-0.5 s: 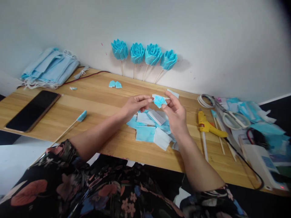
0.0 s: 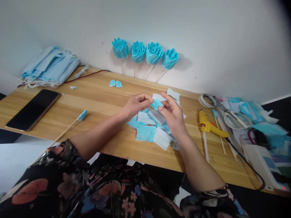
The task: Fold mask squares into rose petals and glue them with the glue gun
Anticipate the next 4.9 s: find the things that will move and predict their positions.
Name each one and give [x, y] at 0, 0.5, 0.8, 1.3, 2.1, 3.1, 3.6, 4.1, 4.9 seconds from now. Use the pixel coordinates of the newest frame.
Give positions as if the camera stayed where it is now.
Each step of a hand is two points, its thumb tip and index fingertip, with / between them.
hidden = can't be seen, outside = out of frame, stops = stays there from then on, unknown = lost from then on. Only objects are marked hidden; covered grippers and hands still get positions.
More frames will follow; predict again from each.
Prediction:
left hand: [155, 99]/[150, 104] [155, 105]/[151, 108] [154, 103]/[150, 106] [156, 102]/[150, 107] [156, 102]/[149, 107] [154, 104]/[148, 106] [155, 103]/[152, 105] [152, 105]/[148, 107] [155, 106]/[153, 107]
right hand: [158, 107]/[160, 94] [157, 105]/[157, 97] [163, 102]/[160, 95] [154, 108]/[156, 96] [155, 107]/[161, 91] [159, 104]/[161, 93] [158, 107]/[158, 94] [158, 107]/[158, 95] [156, 109]/[155, 97]

